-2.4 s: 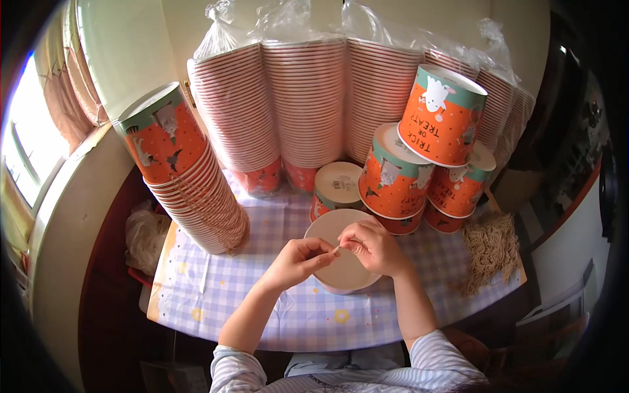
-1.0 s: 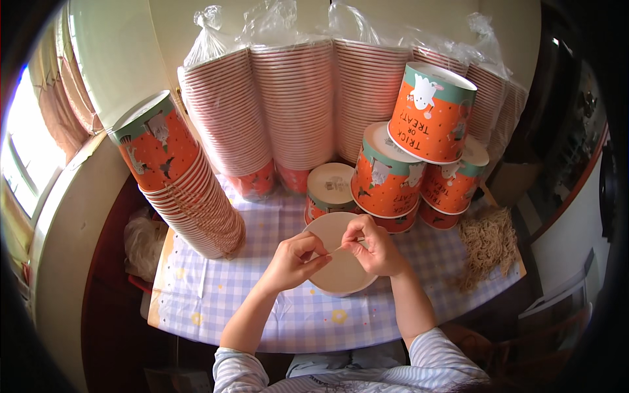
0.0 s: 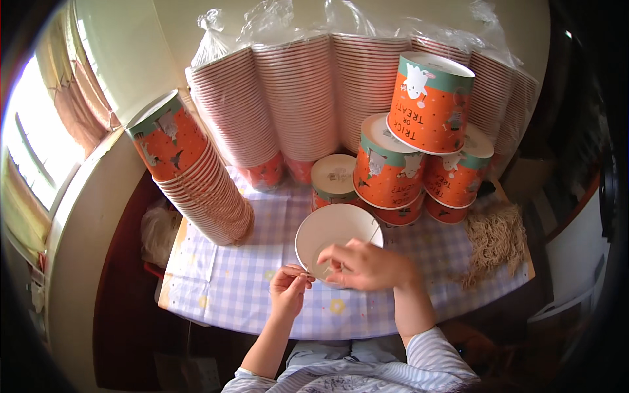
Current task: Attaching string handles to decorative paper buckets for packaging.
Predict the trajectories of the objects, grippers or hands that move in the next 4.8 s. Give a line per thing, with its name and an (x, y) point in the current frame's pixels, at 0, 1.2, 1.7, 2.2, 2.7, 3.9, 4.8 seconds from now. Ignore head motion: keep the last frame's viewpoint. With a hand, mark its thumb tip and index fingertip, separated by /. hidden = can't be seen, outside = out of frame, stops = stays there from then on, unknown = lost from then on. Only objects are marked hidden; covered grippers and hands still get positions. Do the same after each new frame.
orange Halloween paper bucket: (338, 244) (338, 244) (338, 244) (338, 244) (338, 244) (287, 274) (144, 100)
twine string handle: (329, 265) (344, 269) (343, 267) (350, 268) (349, 265) (294, 276) hidden
left hand: (303, 276)/(301, 276) (307, 281)/(310, 281) (315, 274)/(318, 275) (316, 261)/(316, 262) (316, 259)/(317, 262) (236, 267)/(237, 260) (122, 113)/(131, 107)
right hand: (329, 278)/(326, 260) (326, 289)/(322, 282) (335, 290)/(336, 293) (332, 297)/(333, 298) (336, 295)/(334, 295) (348, 288)/(337, 269) (159, 115)/(183, 90)

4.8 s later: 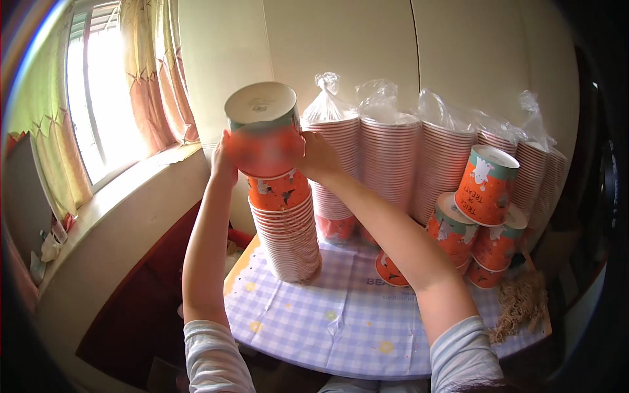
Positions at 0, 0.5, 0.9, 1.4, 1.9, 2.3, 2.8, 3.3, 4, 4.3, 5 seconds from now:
orange Halloween paper bucket: (264, 133) (274, 161) (274, 166) stops
orange Halloween paper bucket: (486, 187) (486, 187) (486, 187) (486, 187) (486, 187) (486, 187) (486, 187) (499, 181) (397, 287) (396, 293) (393, 311)
left hand: (229, 134)/(238, 132) (261, 141)/(245, 132) (259, 149)/(245, 140) (259, 153)/(245, 144) (268, 173)/(248, 161) (281, 207)/(262, 186) (456, 199)/(467, 175) (498, 186)/(496, 172) (361, 279)/(369, 280) (367, 289)/(375, 288) (360, 289)/(373, 285)
right hand: (282, 152)/(302, 137) (286, 179)/(294, 171) (287, 187)/(292, 179) (287, 198)/(293, 182) (298, 206)/(300, 186) (352, 254)/(349, 255) (400, 306)/(392, 301) (404, 303)/(395, 300) (421, 292)/(408, 285) (411, 306)/(410, 292) (418, 294)/(414, 287)

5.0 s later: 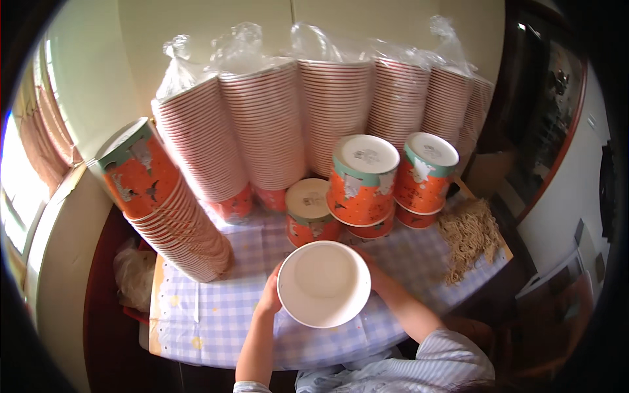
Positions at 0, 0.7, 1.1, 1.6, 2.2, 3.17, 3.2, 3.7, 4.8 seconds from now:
orange Halloween paper bucket: (324, 281) (326, 273) (331, 274) (328, 272) (310, 263) (323, 267) stops
twine string handle: hidden hidden hidden hidden (386, 254) (416, 244) (418, 246) (401, 313) (328, 325)
small tangle of twine: hidden hidden hidden hidden (439, 271) (456, 264) (456, 266) (447, 289) (440, 281)
left hand: (275, 274)/(292, 259) (295, 289)/(295, 269) (299, 293)/(298, 271) (297, 290)/(292, 266) (283, 281)/(282, 261) (326, 304)/(322, 300) (323, 306)/(320, 300) (355, 337)/(356, 337) (205, 330)/(210, 329)
right hand: (346, 255)/(339, 248) (373, 238)/(370, 232) (429, 267)/(427, 265) (424, 275)/(426, 270) (355, 231)/(354, 231) (389, 226)/(386, 221) (395, 227)/(393, 223) (364, 330)/(363, 314) (440, 277)/(437, 270)

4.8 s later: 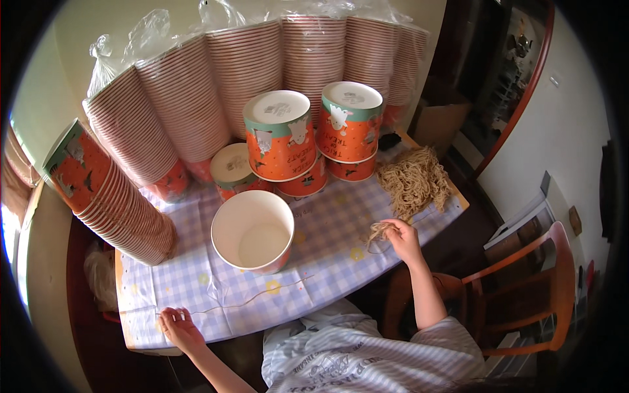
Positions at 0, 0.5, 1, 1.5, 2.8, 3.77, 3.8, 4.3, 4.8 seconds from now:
orange Halloween paper bucket: (254, 233) (254, 233) (254, 233) (254, 233) (254, 233) (254, 233) (254, 233) (253, 230) (243, 262)
twine string handle: (270, 290) (270, 296) (312, 258) (271, 291) (304, 259) (296, 290) (295, 290) (305, 280) (302, 304)
small tangle of twine: (379, 233) (334, 256) (369, 230) (372, 228) (362, 220) stops
left hand: (162, 312)/(166, 310) (329, 268)/(324, 259) (279, 278)/(277, 279) (238, 286)/(239, 289) (247, 301)/(249, 305) (291, 290)/(287, 288) (291, 290)/(288, 289) (291, 273)/(284, 259) (272, 300)/(272, 298)
right hand: (386, 230)/(382, 223) (339, 250)/(332, 244) (394, 188)/(393, 186) (415, 151)/(415, 153) (372, 194)/(367, 190) (306, 291)/(299, 285) (307, 290)/(299, 285) (318, 275)/(315, 274) (312, 270)/(312, 264)

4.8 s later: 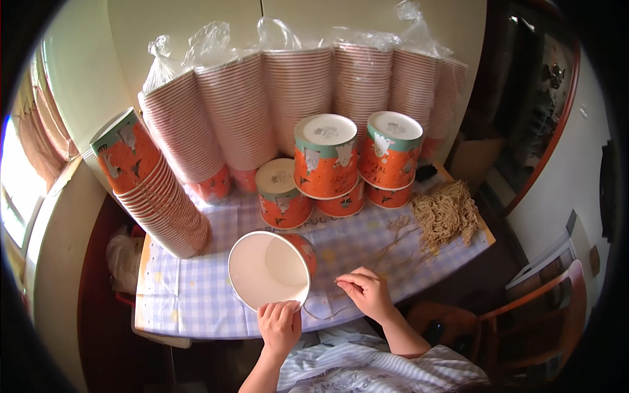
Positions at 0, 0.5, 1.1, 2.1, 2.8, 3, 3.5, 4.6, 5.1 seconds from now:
orange Halloween paper bucket: (274, 269) (268, 280) (269, 281) (288, 290) (291, 293) (286, 287) (284, 273) stops
twine string handle: (324, 315) (307, 306) (304, 307) (335, 293) (333, 294) (335, 278) (339, 259) (335, 261) (331, 269)
left hand: (296, 309)/(296, 306) (289, 323)/(291, 316) (292, 324)/(293, 317) (316, 308)/(315, 298) (324, 302)/(324, 299) (327, 288)/(330, 288) (332, 261)/(335, 262) (330, 263)/(331, 263) (326, 262)/(328, 261)
right hand: (340, 285)/(340, 279) (312, 294)/(306, 287) (309, 300)/(304, 290) (335, 292)/(339, 290) (336, 290)/(339, 287) (331, 285)/(334, 281) (345, 263)/(344, 259) (341, 266)/(338, 259) (331, 278)/(333, 273)

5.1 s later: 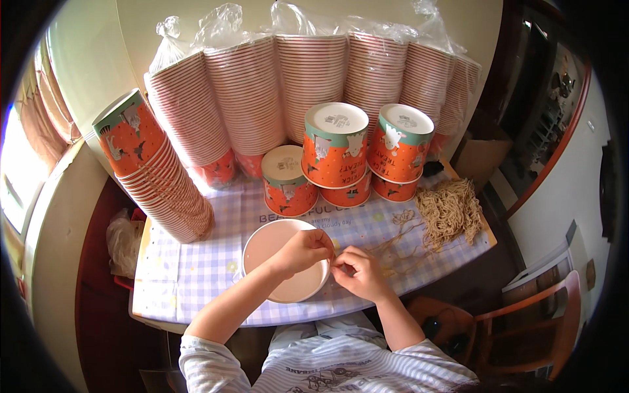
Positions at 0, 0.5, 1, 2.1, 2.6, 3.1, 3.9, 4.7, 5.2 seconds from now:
right hand: (334, 269)/(337, 264) (357, 243)/(361, 236) (334, 257)/(338, 245) (333, 253)/(342, 243) (333, 253)/(343, 243) (334, 254)/(344, 245) (339, 253)/(342, 248) (338, 252)/(340, 250) (338, 253)/(338, 254)

